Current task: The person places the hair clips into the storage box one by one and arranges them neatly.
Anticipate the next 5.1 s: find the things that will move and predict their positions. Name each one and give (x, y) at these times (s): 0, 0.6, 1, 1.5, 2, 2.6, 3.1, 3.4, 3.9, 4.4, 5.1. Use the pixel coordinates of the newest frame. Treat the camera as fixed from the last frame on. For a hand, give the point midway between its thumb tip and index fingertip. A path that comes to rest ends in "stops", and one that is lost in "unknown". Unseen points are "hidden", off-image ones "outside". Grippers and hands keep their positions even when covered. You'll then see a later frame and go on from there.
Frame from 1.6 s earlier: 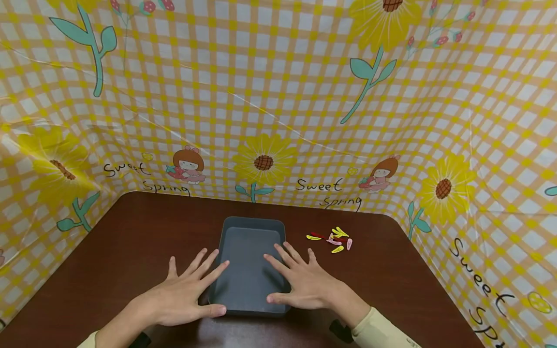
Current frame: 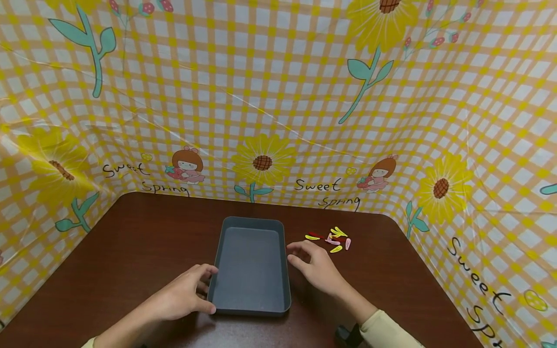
right hand: (302, 251) (315, 246) (324, 244) (333, 242) (341, 238) (356, 233) (364, 232) (365, 233) (362, 239) stops

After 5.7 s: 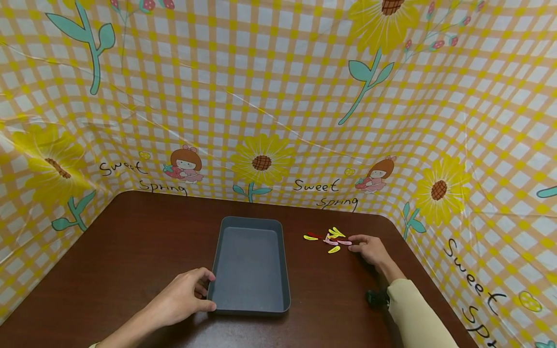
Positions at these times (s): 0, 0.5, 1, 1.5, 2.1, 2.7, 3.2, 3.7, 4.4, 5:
pink hair clip: (345, 243) (346, 243) (345, 243) (346, 243) (346, 243) (341, 239) (329, 231) (311, 224) (289, 218) (278, 214)
right hand: (362, 242) (362, 242) (362, 242) (362, 243) (362, 241) (358, 239) (348, 231) (329, 224) (308, 218) (298, 215)

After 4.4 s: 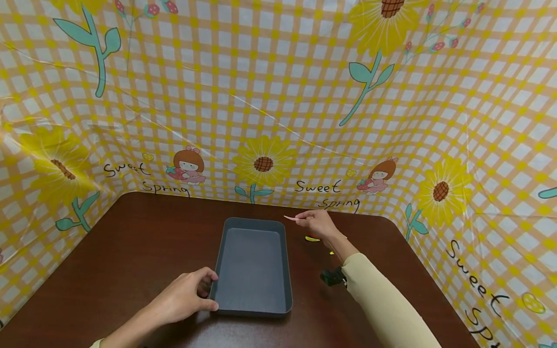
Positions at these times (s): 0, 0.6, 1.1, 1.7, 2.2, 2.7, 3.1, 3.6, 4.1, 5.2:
pink hair clip: (291, 218) (280, 215) (269, 216) (256, 217) (247, 221) (241, 225) (237, 229) stops
right hand: (310, 219) (300, 216) (289, 216) (276, 218) (268, 221) (262, 224) (258, 228) stops

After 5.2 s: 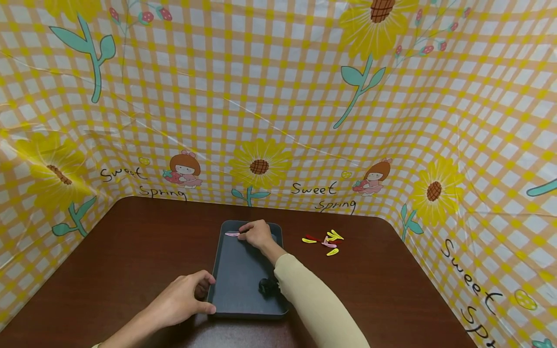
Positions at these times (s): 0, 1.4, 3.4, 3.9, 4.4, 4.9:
right hand: (254, 233) (279, 228) (334, 233) (341, 237) (347, 242) (350, 247)

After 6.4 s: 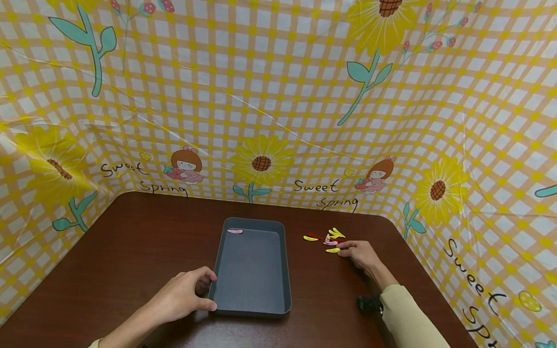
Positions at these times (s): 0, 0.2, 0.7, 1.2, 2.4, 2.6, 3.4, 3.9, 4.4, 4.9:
yellow hair clip: (332, 250) (332, 250) (332, 250) (332, 249) (310, 232) (305, 229) (283, 221) (274, 218) (262, 219) (251, 221)
right hand: (351, 248) (351, 248) (351, 249) (350, 247) (329, 232) (324, 229) (303, 220) (293, 218) (283, 219) (273, 221)

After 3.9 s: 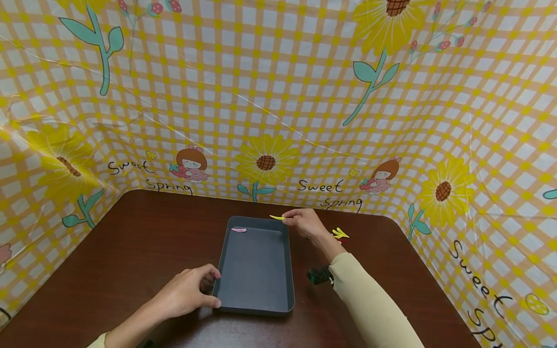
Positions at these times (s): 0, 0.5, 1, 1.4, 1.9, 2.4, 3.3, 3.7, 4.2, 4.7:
yellow hair clip: (278, 217) (266, 218) (256, 220) (249, 222) (243, 225) (240, 230) stops
right hand: (297, 218) (287, 219) (277, 220) (270, 222) (264, 225) (261, 230) (259, 233) (259, 233) (259, 232) (263, 229)

